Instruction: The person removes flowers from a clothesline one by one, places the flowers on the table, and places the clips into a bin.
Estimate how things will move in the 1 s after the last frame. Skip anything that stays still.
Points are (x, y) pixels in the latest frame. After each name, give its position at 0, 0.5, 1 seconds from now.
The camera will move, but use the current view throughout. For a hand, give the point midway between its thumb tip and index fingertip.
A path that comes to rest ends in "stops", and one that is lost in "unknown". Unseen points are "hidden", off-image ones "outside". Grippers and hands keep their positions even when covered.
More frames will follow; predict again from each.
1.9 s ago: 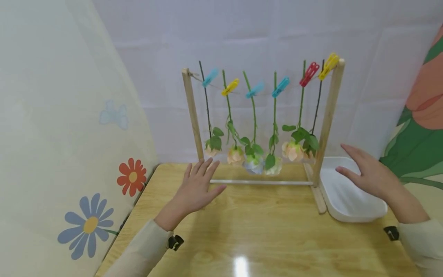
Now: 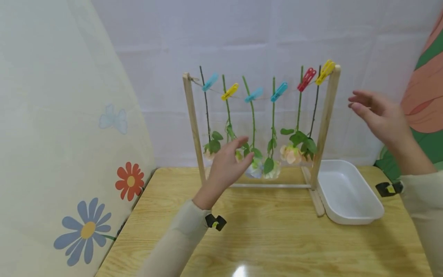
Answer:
left hand: (237, 145) (250, 139) (268, 132)
right hand: (334, 100) (335, 88) (331, 76)

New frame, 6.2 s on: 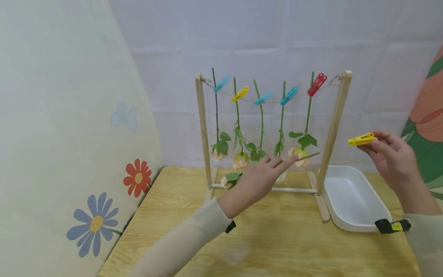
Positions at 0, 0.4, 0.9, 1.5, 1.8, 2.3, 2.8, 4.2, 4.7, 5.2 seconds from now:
peach rose with dark stem: (271, 168) (263, 180) (257, 192) (253, 198) (252, 199) (253, 199) (252, 200) (252, 203) stops
yellow clothespin: (362, 139) (360, 153) (359, 165) (359, 171) (359, 174) (360, 179) (359, 183) (344, 208) stops
left hand: (270, 163) (264, 177) (260, 190) (257, 198) (257, 199) (258, 200) (258, 202) (259, 204) (259, 203) (261, 199)
right hand: (352, 138) (351, 154) (350, 164) (349, 170) (350, 173) (350, 177) (349, 179) (344, 181) (343, 180) (343, 175)

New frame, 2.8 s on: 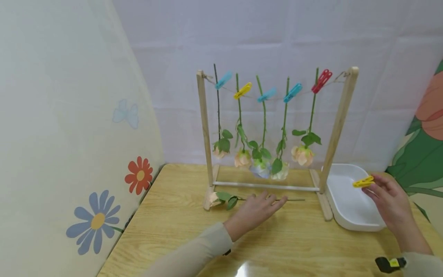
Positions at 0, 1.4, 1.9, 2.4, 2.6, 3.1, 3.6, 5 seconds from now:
yellow clothespin: (364, 182) (348, 208) stops
left hand: (260, 200) (261, 202) (261, 201) (263, 197) (266, 196) (267, 190) (274, 185) (280, 137)
right hand: (353, 178) (348, 180) (347, 179) (347, 174) (347, 171) (346, 160) (344, 143) (350, 75)

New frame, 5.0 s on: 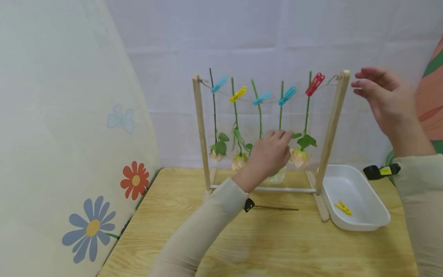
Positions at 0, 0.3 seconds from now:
left hand: (275, 140) (280, 129)
right hand: (342, 78) (336, 69)

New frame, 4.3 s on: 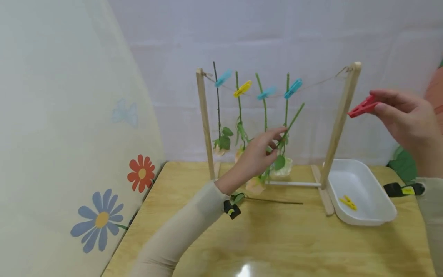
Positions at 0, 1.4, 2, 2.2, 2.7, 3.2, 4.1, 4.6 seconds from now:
peach rose with green stem: (278, 146) (258, 190) (257, 200) (257, 204) (255, 207) (255, 210) (255, 217) (256, 218)
red clothespin: (363, 107) (369, 163) (371, 173) (369, 176) (366, 178) (368, 183) (343, 193) (343, 193)
left hand: (266, 139) (256, 184) (260, 198) (260, 201) (259, 206) (258, 209) (257, 213) (257, 208)
right hand: (353, 102) (354, 156) (354, 165) (352, 168) (348, 169) (347, 173) (339, 175) (336, 167)

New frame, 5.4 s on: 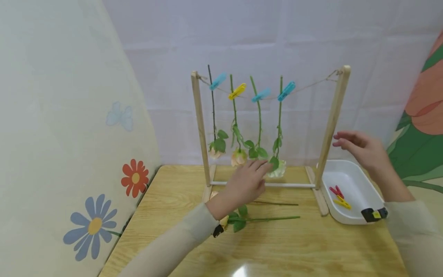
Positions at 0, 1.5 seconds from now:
left hand: (254, 171) (261, 118)
right hand: (321, 138) (295, 88)

